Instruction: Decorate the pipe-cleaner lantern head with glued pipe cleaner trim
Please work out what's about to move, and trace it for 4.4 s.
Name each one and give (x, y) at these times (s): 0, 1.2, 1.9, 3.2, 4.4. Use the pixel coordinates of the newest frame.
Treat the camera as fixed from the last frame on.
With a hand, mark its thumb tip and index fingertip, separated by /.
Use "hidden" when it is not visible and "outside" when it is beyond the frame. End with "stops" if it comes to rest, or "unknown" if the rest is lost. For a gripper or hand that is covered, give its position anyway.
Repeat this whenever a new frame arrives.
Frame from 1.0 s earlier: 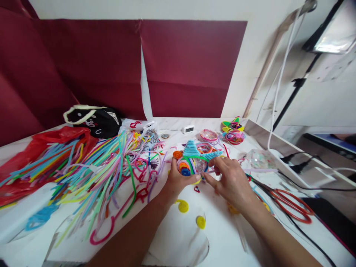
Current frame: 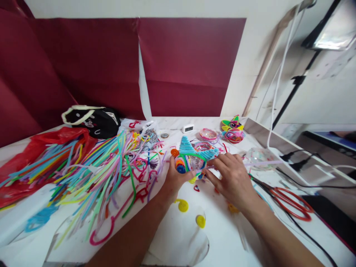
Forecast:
pipe-cleaner lantern head with blue ears: (192, 159) (187, 155) (185, 154) (185, 154) (188, 156)
yellow hot glue gun: (233, 208) (233, 208) (233, 208) (231, 200) (217, 196)
long lilac pipe cleaner: (248, 165) (243, 160) (245, 158) (246, 161) (239, 169)
left hand: (197, 171)/(183, 156) (189, 164)/(177, 153) (187, 163)/(177, 154) (187, 164)/(177, 152) (191, 168)/(176, 151)
right hand: (205, 168)/(208, 169) (237, 203)/(233, 208) (247, 199)/(235, 192) (243, 205)/(236, 195) (216, 193)/(220, 198)

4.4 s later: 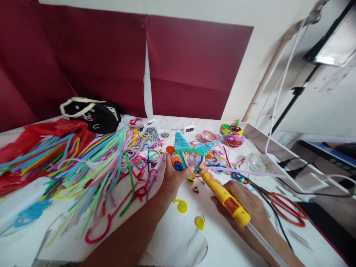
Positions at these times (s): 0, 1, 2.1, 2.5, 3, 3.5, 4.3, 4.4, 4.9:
yellow hot glue gun: (225, 197) (223, 197) (227, 194) (227, 194) (227, 190) (227, 186) (227, 189) (227, 190) (227, 194)
right hand: (218, 195)/(222, 200) (214, 197)/(221, 200) (217, 193)/(224, 199) (217, 193)/(225, 197) (218, 189)/(224, 192) (217, 186)/(225, 190) (219, 188)/(225, 193) (218, 189)/(225, 194) (217, 193)/(225, 199)

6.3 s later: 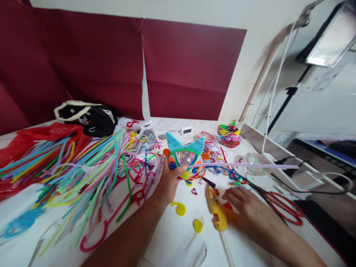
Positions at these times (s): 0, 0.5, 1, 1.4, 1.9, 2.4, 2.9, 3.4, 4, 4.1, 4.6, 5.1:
pipe-cleaner lantern head with blue ears: (185, 156) (188, 158) (189, 158) (190, 159) (191, 160) stops
long lilac pipe cleaner: (245, 165) (246, 171) (241, 157) (241, 157) (242, 161) hidden hidden hidden hidden hidden hidden hidden
left hand: (186, 166)/(177, 156) (190, 168)/(177, 155) (191, 169)/(179, 155) (192, 169)/(180, 154) (193, 171)/(180, 156) (196, 173)/(182, 156) (195, 173)/(182, 156) (195, 174)/(184, 158) (194, 173)/(182, 153) (193, 174)/(182, 154) (186, 168)/(182, 156) (185, 169)/(181, 161)
right hand: (231, 210)/(221, 204) (213, 173)/(212, 173) (207, 162)/(206, 164) (204, 161)/(206, 164) (203, 161)/(206, 166) (204, 162)/(207, 169) (205, 163)/(209, 171) (206, 163)/(212, 175) (205, 163)/(211, 176) (205, 162)/(210, 175) (199, 157)/(211, 168) (202, 153)/(208, 162)

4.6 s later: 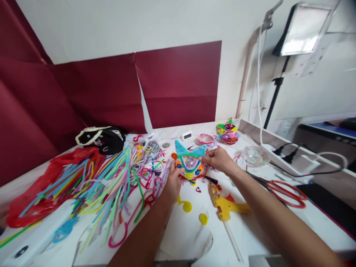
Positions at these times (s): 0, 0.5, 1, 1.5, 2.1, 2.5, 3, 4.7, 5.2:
pipe-cleaner lantern head with blue ears: (190, 162) (191, 162) (193, 151) (187, 176) (186, 176) (183, 175) (181, 174) hidden hidden
left hand: (185, 169)/(181, 159) (184, 169)/(181, 163) (186, 161)/(182, 156) (182, 185)/(177, 178) (181, 182)/(175, 180) (186, 186)/(190, 178) (191, 179)/(191, 176) unknown
right hand: (195, 157)/(208, 165) (199, 153)/(206, 160) (200, 146)/(213, 151) (194, 171)/(208, 174) (194, 167)/(198, 170) (192, 166)/(194, 165) (190, 168)/(198, 172) unknown

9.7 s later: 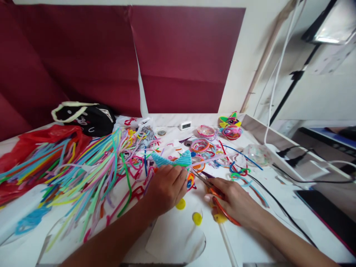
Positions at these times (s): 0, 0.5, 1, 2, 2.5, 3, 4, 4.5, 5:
yellow hot glue gun: (219, 213) (219, 213) (219, 213) (219, 213) (219, 213) (219, 213) (219, 213) (219, 205) (226, 186)
red-handled scissors: (214, 195) (213, 193) (212, 191) (210, 187) (210, 186) (211, 184) (260, 191) (267, 193) (267, 193)
long lilac pipe cleaner: (210, 159) (210, 159) (210, 160) (211, 161) (223, 170) hidden hidden hidden hidden
right hand: (204, 194)/(206, 193) (202, 194)/(207, 195) (200, 191)/(206, 192) (204, 184)/(209, 187) (207, 182)/(209, 185) (207, 182)/(213, 184) (254, 203)/(244, 194) (232, 209)/(222, 200) (231, 198)/(220, 194)

